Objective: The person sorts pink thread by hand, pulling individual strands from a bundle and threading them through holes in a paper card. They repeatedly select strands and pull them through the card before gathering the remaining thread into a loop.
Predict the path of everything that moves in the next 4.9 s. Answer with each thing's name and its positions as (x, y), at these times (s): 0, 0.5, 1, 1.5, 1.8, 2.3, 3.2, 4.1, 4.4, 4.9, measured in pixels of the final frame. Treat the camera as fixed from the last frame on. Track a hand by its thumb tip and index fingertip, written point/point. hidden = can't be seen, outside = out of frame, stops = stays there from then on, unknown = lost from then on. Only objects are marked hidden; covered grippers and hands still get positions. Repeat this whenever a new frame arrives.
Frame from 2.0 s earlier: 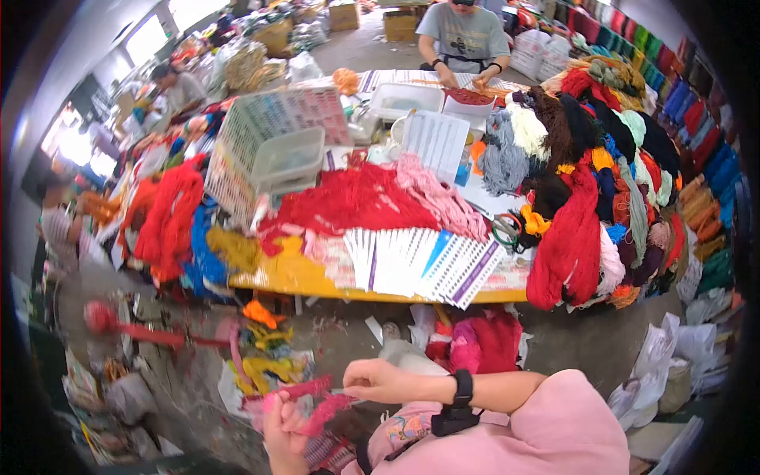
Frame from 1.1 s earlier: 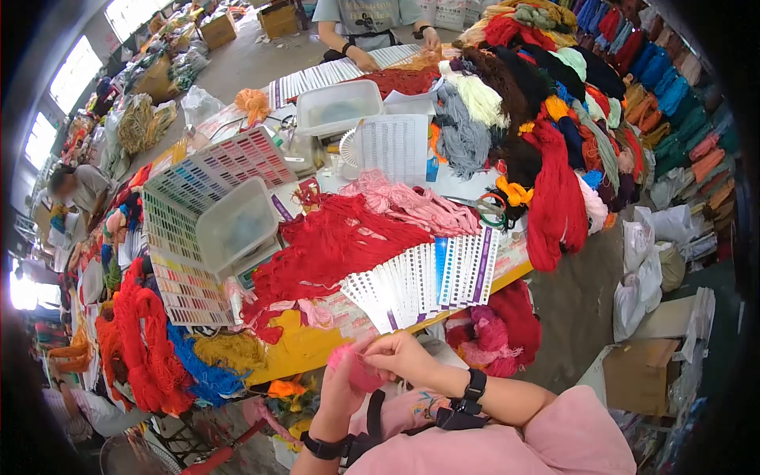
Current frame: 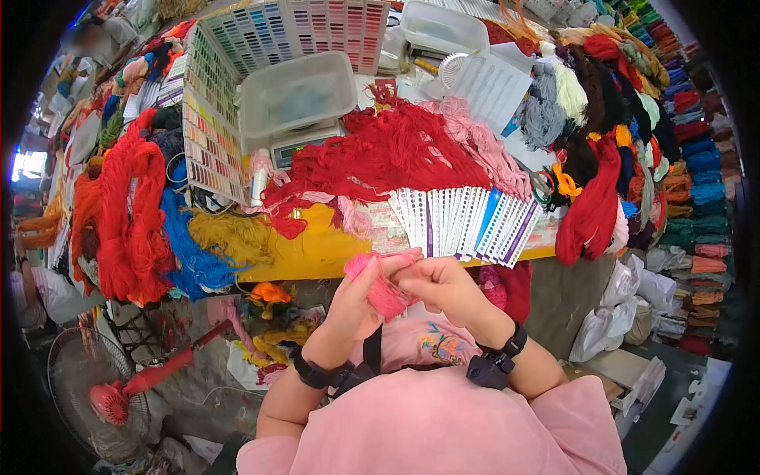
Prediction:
pink thread bundle: (376, 285) (389, 242) (242, 301) (214, 322) (199, 332) (359, 224) (364, 206) (309, 238) (322, 216) (375, 209)
pink thread strand: hidden (426, 244) (476, 203) (559, 203) (591, 187) (460, 188) (448, 194) (304, 216) stops
white and purple punched card: hidden hidden hidden hidden (412, 227) (412, 227) (398, 230) (399, 218) stops
left hand: (374, 257)/(412, 255) (382, 234)/(393, 230) (209, 297)/(210, 300) (180, 327)/(179, 324) (160, 340)/(162, 333) (386, 212)/(387, 212) (372, 201)/(376, 200) (296, 225)/(306, 222) (332, 213)/(342, 213) (373, 193)/(391, 194)
right hand: (405, 285)/(402, 289) (464, 210)/(460, 209) (578, 159)/(575, 161) (610, 152)/(609, 154) (627, 152)/(626, 154) (413, 196)/(412, 194) (394, 210)/(392, 197) (398, 190)/(403, 182) (409, 137)/(411, 131) (393, 205)/(391, 208)

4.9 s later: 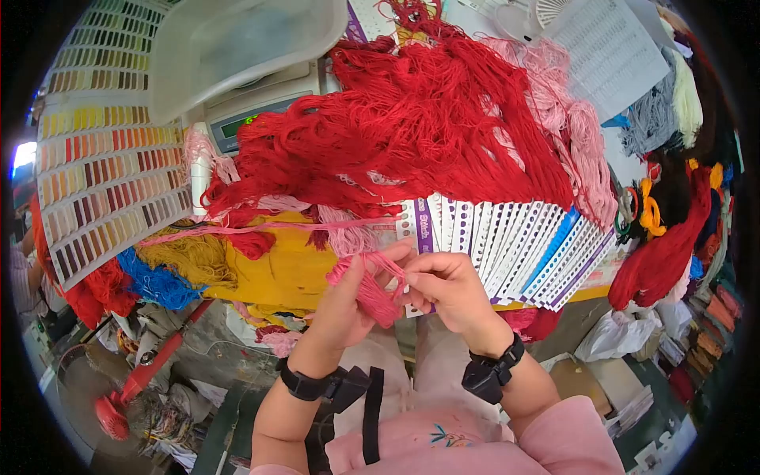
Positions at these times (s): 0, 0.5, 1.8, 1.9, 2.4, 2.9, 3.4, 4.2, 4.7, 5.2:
pink thread bundle: (368, 287) (379, 297) (388, 297) (388, 296) (386, 298) (231, 337) (349, 249) (378, 220) (301, 270) (358, 273)
pink thread strand: hidden hidden hidden hidden (402, 286) (538, 278) (533, 198) (527, 204) (363, 227) (298, 216)
white and purple punched card: hidden hidden hidden hidden hidden hidden (448, 252) (444, 258) (446, 255) (451, 235)
left hand: (368, 256)/(407, 249) (394, 280)/(414, 276) (408, 284)/(418, 292) (407, 284)/(418, 291) (398, 278)/(408, 284) (182, 337)/(183, 341) (397, 234)/(405, 233) (410, 215)/(416, 216) (273, 224)/(280, 225) (359, 237)/(391, 237)
right hand: (407, 278)/(401, 282) (431, 289)/(421, 291) (430, 298)/(416, 297) (430, 299)/(415, 297) (427, 296)/(419, 298) (664, 234)/(661, 235) (465, 215)/(466, 207) (435, 236)/(438, 211) (424, 231)/(436, 200) (410, 265)/(411, 260)

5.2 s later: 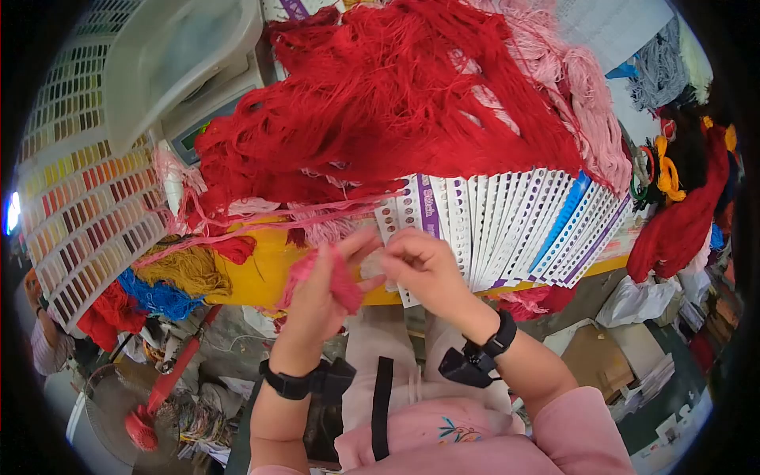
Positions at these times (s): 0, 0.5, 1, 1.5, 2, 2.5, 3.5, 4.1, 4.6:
pink thread bundle: (323, 279) (337, 284) (352, 289) (349, 288) (357, 285) (346, 284) (390, 198) (389, 200) (395, 206)
pink thread strand: hidden hidden (392, 253) (388, 258) (393, 257) (404, 272) (533, 167) (524, 176) (516, 179)
white and purple punched card: hidden hidden hidden hidden hidden hidden (454, 238) (446, 254) (451, 250)
left hand: (317, 241)/(360, 232) (344, 256)/(378, 251) (347, 256)/(386, 242) (342, 252)/(384, 242) (368, 263)/(396, 248) (341, 262)/(367, 275) (436, 200)/(433, 196) (427, 199)/(431, 206) (424, 212)/(423, 206)
right hand: (382, 264)/(382, 258) (393, 266)/(386, 270) (376, 276)/(373, 277) (375, 282)/(372, 284) (386, 286)/(381, 282) (453, 279)/(451, 281) (461, 194)/(464, 185) (438, 226)/(441, 192) (441, 212)/(445, 186)

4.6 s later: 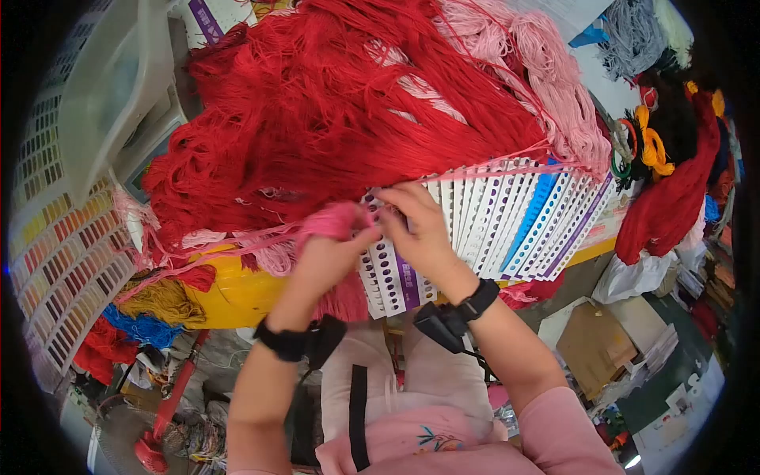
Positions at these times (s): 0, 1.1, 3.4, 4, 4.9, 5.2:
pink thread bundle: (329, 226) (284, 315) (178, 340) (343, 219) (355, 215) (172, 298)
pink thread strand: (481, 170) (244, 237) (244, 237) (244, 237) (244, 237) hidden
pink thread strand: hidden hidden (658, 223) (527, 171) (521, 184) (254, 233)
white and purple punched card: hidden hidden (420, 241) (410, 253) (414, 257) (407, 260)
left hand: (359, 228)/(361, 221) (298, 295)/(331, 283) (154, 340)/(156, 342) (391, 218)/(390, 218) (382, 223)/(380, 212) (114, 281)/(121, 264)
right hand: (381, 224)/(382, 196) (336, 310)/(329, 314) (694, 204)/(688, 196) (426, 201)/(431, 187) (406, 218)/(407, 196) (387, 227)/(397, 190)

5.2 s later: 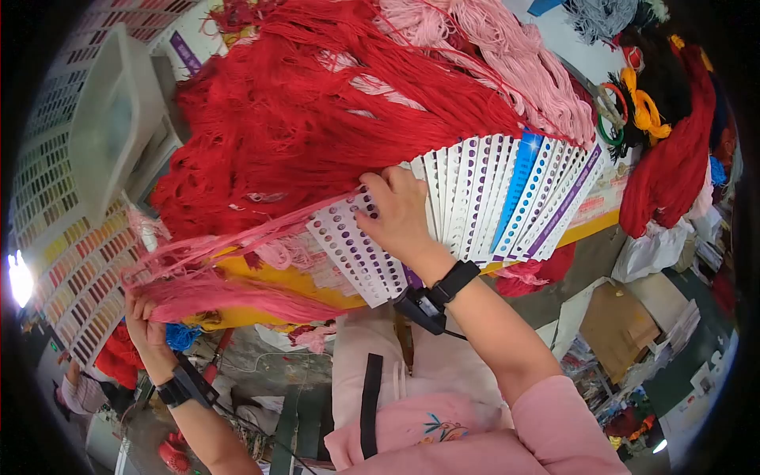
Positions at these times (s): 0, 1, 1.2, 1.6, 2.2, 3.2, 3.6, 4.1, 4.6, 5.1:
pink thread bundle: (184, 297) (274, 292) (277, 290) (287, 292) (243, 331) (339, 200) (310, 213) (191, 292) (290, 284) (289, 287)
pink thread strand: (255, 235) (236, 225) (236, 225) (236, 225) (236, 225) (236, 225) (236, 225) hidden hidden hidden
pink thread strand: hidden (313, 269) (318, 270) (317, 254) (473, 246) (511, 156) (495, 163) (260, 226) (249, 212) (249, 212)
white and purple punched card: (386, 246) (365, 230) stops
white and purple punched card: hidden hidden hidden hidden (419, 228) (412, 238) (413, 230) (406, 236) (373, 223) (373, 223)
left hand: (132, 285)/(138, 271) (280, 271)/(307, 258) (279, 271)/(315, 261) (278, 266)/(312, 252) (197, 329)/(200, 337) (374, 191)/(380, 195) (323, 201)/(334, 183) (131, 273)/(138, 259) (270, 252)/(325, 239) (292, 269)/(324, 251)
right hand: (363, 217)/(367, 181) (316, 279)/(310, 285) (316, 279)/(310, 286) (308, 279)/(302, 278) (599, 186)/(597, 185) (392, 216)/(388, 183) (399, 202)/(395, 187) (380, 205)/(385, 171) (313, 280)/(313, 281) (338, 274)/(333, 279)

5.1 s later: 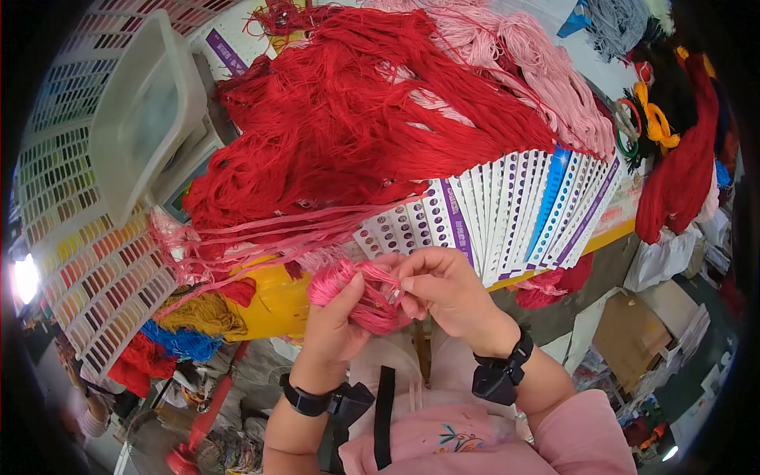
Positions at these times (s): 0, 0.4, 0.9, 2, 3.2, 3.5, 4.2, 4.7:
pink thread bundle: (354, 293) (357, 291) (358, 289) (305, 314) (413, 203) (415, 200) (242, 297) (391, 278)
pink thread strand: hidden hidden (391, 285) (493, 264) (560, 139) (556, 142) (310, 227) (341, 213)
white and purple punched card: hidden hidden hidden (484, 230) (479, 245) (482, 242) (482, 237) (476, 218)
left hand: (359, 274)/(387, 258) (373, 278)/(389, 256) (367, 273)/(388, 266) (246, 288)/(241, 297) (448, 201)/(452, 205) (446, 194)/(452, 202) (169, 260)/(178, 249) (375, 243)/(419, 236)
right hand: (407, 278)/(402, 284) (395, 285)/(387, 286) (406, 280)/(397, 279) (588, 221)/(582, 222) (460, 228)/(463, 193) (464, 214)/(467, 185) (450, 206)/(460, 174) (424, 264)/(421, 265)

